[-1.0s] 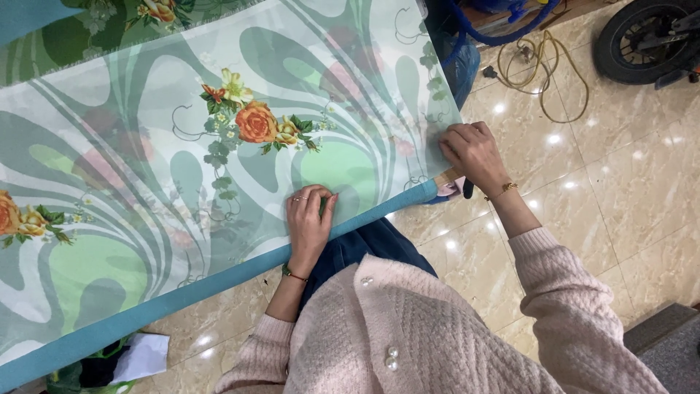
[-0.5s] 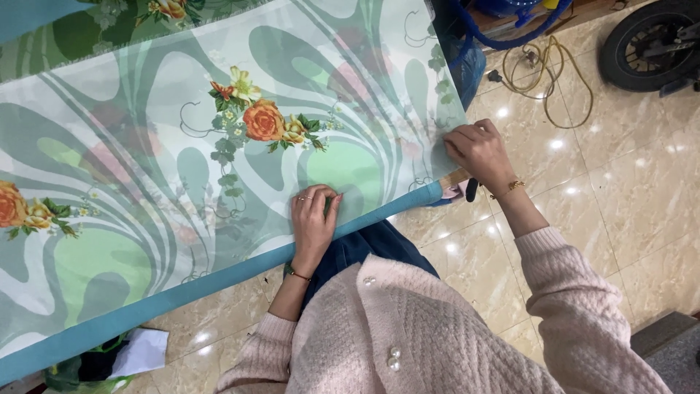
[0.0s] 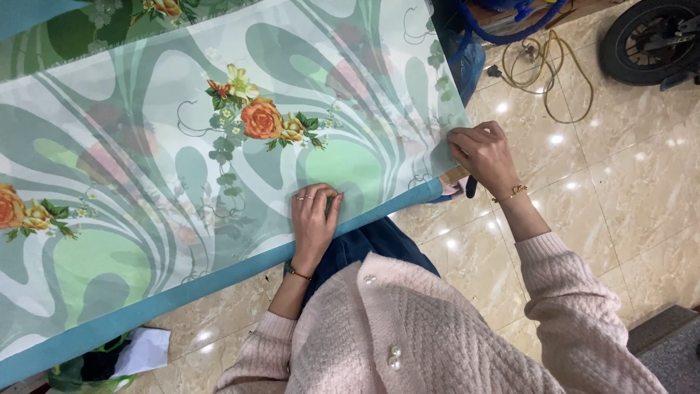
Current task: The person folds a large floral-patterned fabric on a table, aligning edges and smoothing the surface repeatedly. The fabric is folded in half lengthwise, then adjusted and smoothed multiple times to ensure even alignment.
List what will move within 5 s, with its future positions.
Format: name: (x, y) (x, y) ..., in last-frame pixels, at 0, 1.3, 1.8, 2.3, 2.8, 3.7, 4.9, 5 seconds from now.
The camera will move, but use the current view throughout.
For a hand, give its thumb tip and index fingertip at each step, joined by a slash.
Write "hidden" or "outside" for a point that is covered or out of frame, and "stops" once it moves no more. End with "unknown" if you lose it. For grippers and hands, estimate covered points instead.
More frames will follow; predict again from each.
green floral-patterned fabric: (213, 160) (216, 161) (219, 163) (223, 164) (223, 164) (201, 156) (199, 169) (198, 168)
left hand: (341, 194)/(335, 199) (341, 196)/(331, 175) (348, 200)/(334, 167) (368, 179)/(361, 146) (369, 179)/(362, 145) (427, 198)/(423, 179) (416, 176)/(414, 184) (419, 186)/(416, 189)
right hand: (452, 141)/(450, 141) (474, 144)/(479, 143) (498, 149)/(499, 154) (480, 152)/(481, 154) (493, 159)/(493, 160) outside outside outside

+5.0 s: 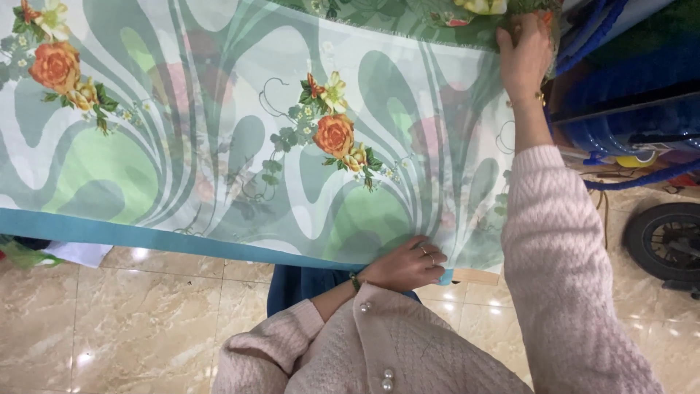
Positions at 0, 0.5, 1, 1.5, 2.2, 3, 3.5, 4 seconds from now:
green floral-patterned fabric: (254, 134) (212, 135) (141, 133) (150, 141) (109, 133) outside outside outside
left hand: (437, 268)/(433, 269) (214, 219)/(199, 204) (219, 245)/(208, 229) (18, 232)/(37, 224) outside (61, 216)/(37, 195) outside outside
right hand: (503, 33)/(513, 25) (482, 238)/(497, 225) (301, 151)/(300, 123) (249, 96)/(244, 68) (229, 73)/(229, 47) outside outside outside

